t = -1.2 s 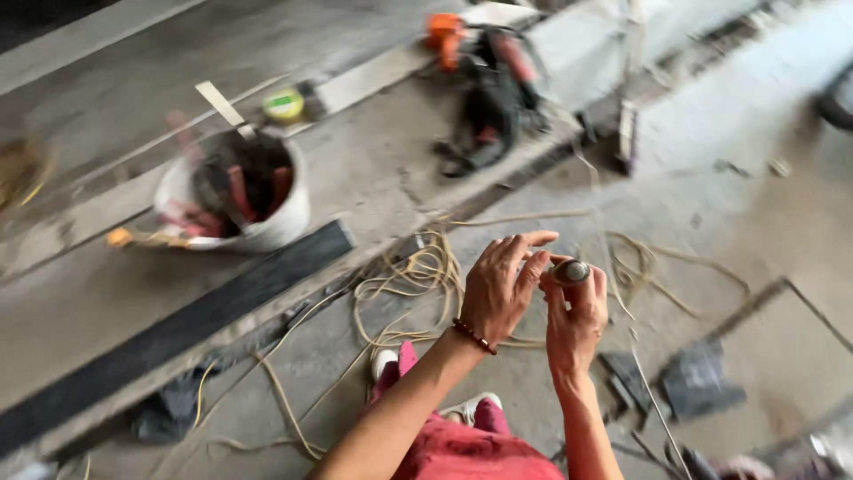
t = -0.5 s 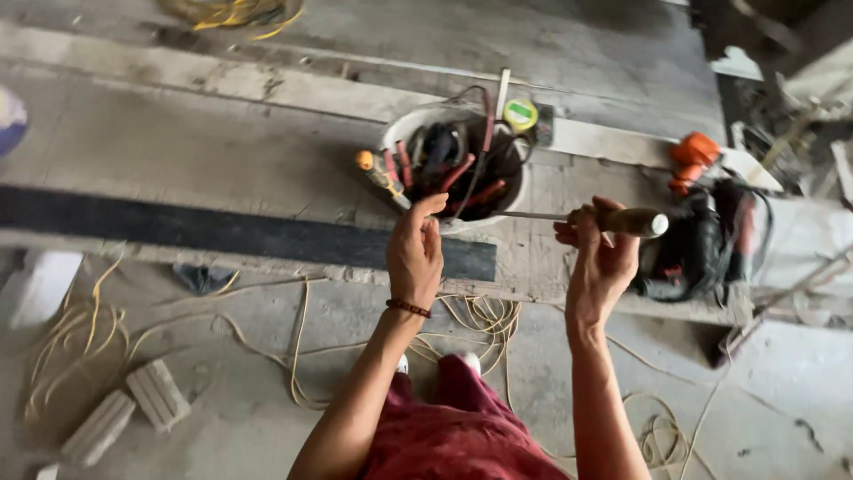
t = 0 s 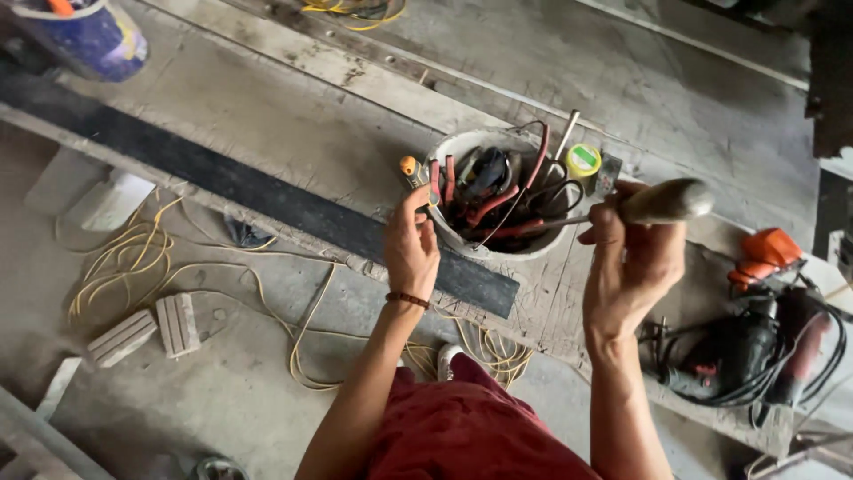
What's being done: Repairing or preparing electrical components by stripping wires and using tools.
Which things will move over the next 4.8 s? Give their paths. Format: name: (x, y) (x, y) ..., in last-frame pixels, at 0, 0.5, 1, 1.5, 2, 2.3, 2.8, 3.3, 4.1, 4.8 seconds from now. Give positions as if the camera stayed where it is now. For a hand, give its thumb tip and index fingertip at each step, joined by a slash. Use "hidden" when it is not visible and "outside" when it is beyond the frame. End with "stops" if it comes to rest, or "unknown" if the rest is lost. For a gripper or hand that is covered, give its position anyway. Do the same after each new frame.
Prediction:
long screwdriver with olive handle and metal cap: (629, 208) (484, 168) (442, 193) (452, 194) hidden hidden hidden hidden hidden hidden
left hand: (425, 222)/(425, 186) (424, 232)/(410, 193) (434, 195)/(428, 166) (442, 180)/(441, 167) (413, 196)/(411, 171) (432, 214)/(433, 186) (541, 319)/(558, 292) outside outside outside
right hand: (608, 208)/(624, 190) (473, 179)/(487, 173) (436, 204)/(444, 198) (439, 200)/(448, 191) (438, 218)/(445, 194) (464, 238)/(473, 213) (538, 350)/(560, 329) outside outside outside

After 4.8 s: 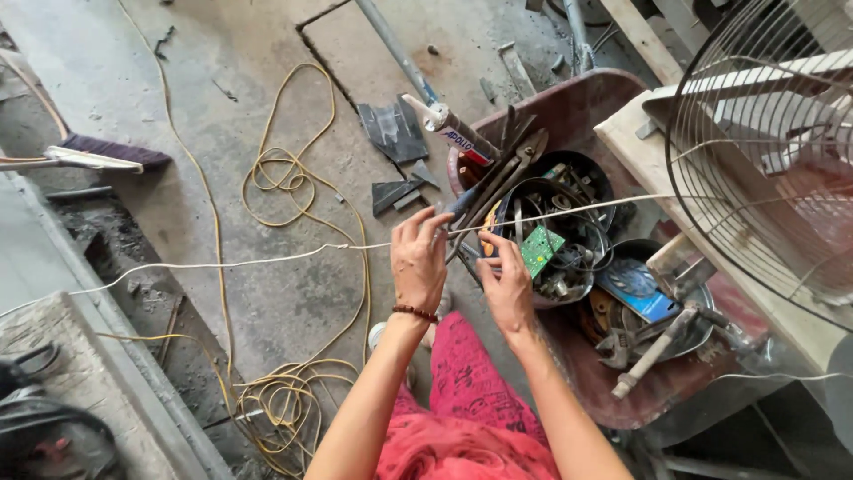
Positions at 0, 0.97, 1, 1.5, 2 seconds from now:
hand tool with dark blue handle: (462, 204) (474, 192) (474, 191) (427, 205) (357, 366)
left hand: (442, 233)/(445, 213) (461, 204)/(461, 200) (461, 204)/(461, 199) (436, 208)/(413, 196) (378, 361)/(341, 351)
right hand: (480, 260)/(483, 234) (475, 235)/(477, 215) (475, 236)/(476, 215) (460, 254)/(463, 228) (368, 349)/(354, 327)

